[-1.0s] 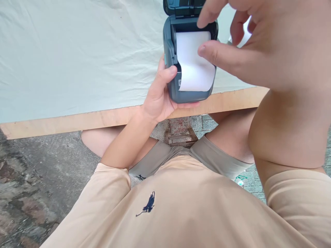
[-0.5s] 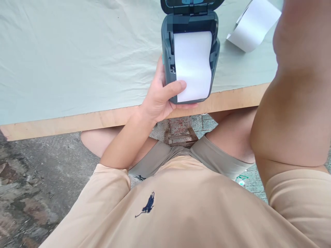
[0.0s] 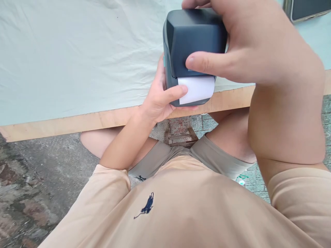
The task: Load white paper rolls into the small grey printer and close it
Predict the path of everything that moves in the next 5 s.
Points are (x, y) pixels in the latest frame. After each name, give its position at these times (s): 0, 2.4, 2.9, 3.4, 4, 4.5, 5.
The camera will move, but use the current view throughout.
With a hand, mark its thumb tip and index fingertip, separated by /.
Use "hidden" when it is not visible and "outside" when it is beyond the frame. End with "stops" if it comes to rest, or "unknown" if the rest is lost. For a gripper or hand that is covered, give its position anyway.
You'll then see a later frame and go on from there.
small grey printer: (193, 61) (186, 56) (185, 57) (186, 52) (191, 60) (189, 60) (199, 59)
white paper roll with wide black core: (197, 88) hidden (235, 61) stops
white paper roll with narrow core: (244, 29) (244, 29) (251, 24) (234, 31) (200, 45) (191, 46) (199, 83)
left hand: (193, 82)/(181, 51) (177, 48)/(189, 55) (175, 50)/(189, 53) (179, 54)/(184, 55) (184, 60)/(186, 51) (195, 69)/(186, 54) (195, 85)/(186, 55)

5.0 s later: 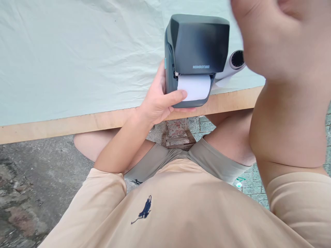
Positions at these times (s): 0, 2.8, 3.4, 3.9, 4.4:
small grey printer: (194, 63) (184, 66) (186, 66) (190, 67) (186, 66)
white paper roll with wide black core: (231, 66) (231, 66) (250, 61) (204, 36) (190, 53)
white paper roll with narrow core: (194, 86) (260, 27) stops
left hand: (190, 88)/(181, 59) (167, 53)/(190, 67) (169, 59)/(190, 67) (183, 77)/(181, 59) (178, 63)/(184, 64)

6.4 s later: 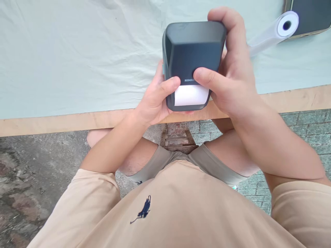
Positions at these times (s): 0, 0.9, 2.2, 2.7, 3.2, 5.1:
white paper roll with wide black core: hidden (197, 60) (268, 68) (240, 82) stops
white paper roll with narrow core: (274, 33) (274, 33) (274, 33) (269, 36) (214, 80) (193, 61)

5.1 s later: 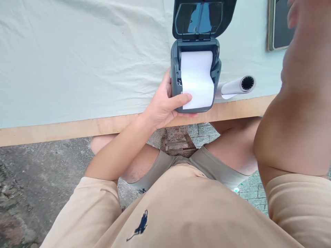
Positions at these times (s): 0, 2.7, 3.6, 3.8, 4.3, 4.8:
white paper roll with wide black core: (238, 87) (238, 87) (224, 90) (207, 68) (203, 71) (197, 102)
white paper roll with narrow core: (197, 69) (277, 22) (275, 30) stops
left hand: (197, 90)/(187, 72) (190, 75)/(194, 68) (193, 80)/(192, 67) (193, 82)/(191, 66) (199, 97)/(188, 66) (198, 97)/(187, 69)

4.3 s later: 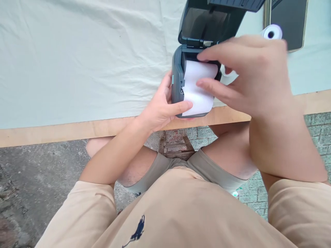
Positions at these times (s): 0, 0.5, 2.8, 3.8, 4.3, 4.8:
small grey printer: (194, 81) (198, 83) (194, 79) (185, 77) (185, 77) (191, 74)
white paper roll with wide black core: (200, 76) (194, 106) (195, 71) (238, 92) (233, 95) (233, 95)
white paper roll with narrow core: (270, 34) (270, 34) (270, 34) (270, 34) (255, 46) (209, 85)
left hand: (196, 102)/(186, 70) (195, 101)/(184, 73) (172, 67)/(191, 71) (173, 73)/(191, 75) (176, 72)/(190, 74) (185, 78)/(188, 77)
right hand: (199, 78)/(198, 65) (214, 21)/(190, 12) (193, 79)/(200, 72) (238, 99)/(235, 90) (239, 62)/(245, 44) (208, 92)/(202, 71)

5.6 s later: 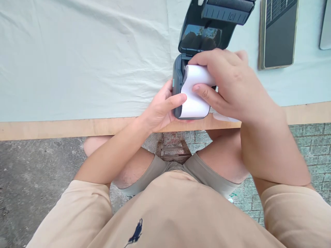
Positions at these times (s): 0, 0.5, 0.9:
white paper roll with narrow core: (200, 79) (245, 47) hidden
left hand: (192, 87)/(192, 81) (185, 78)/(191, 81) (179, 81)/(192, 81)
right hand: (191, 86)/(184, 71) (225, 71)/(225, 21) unknown

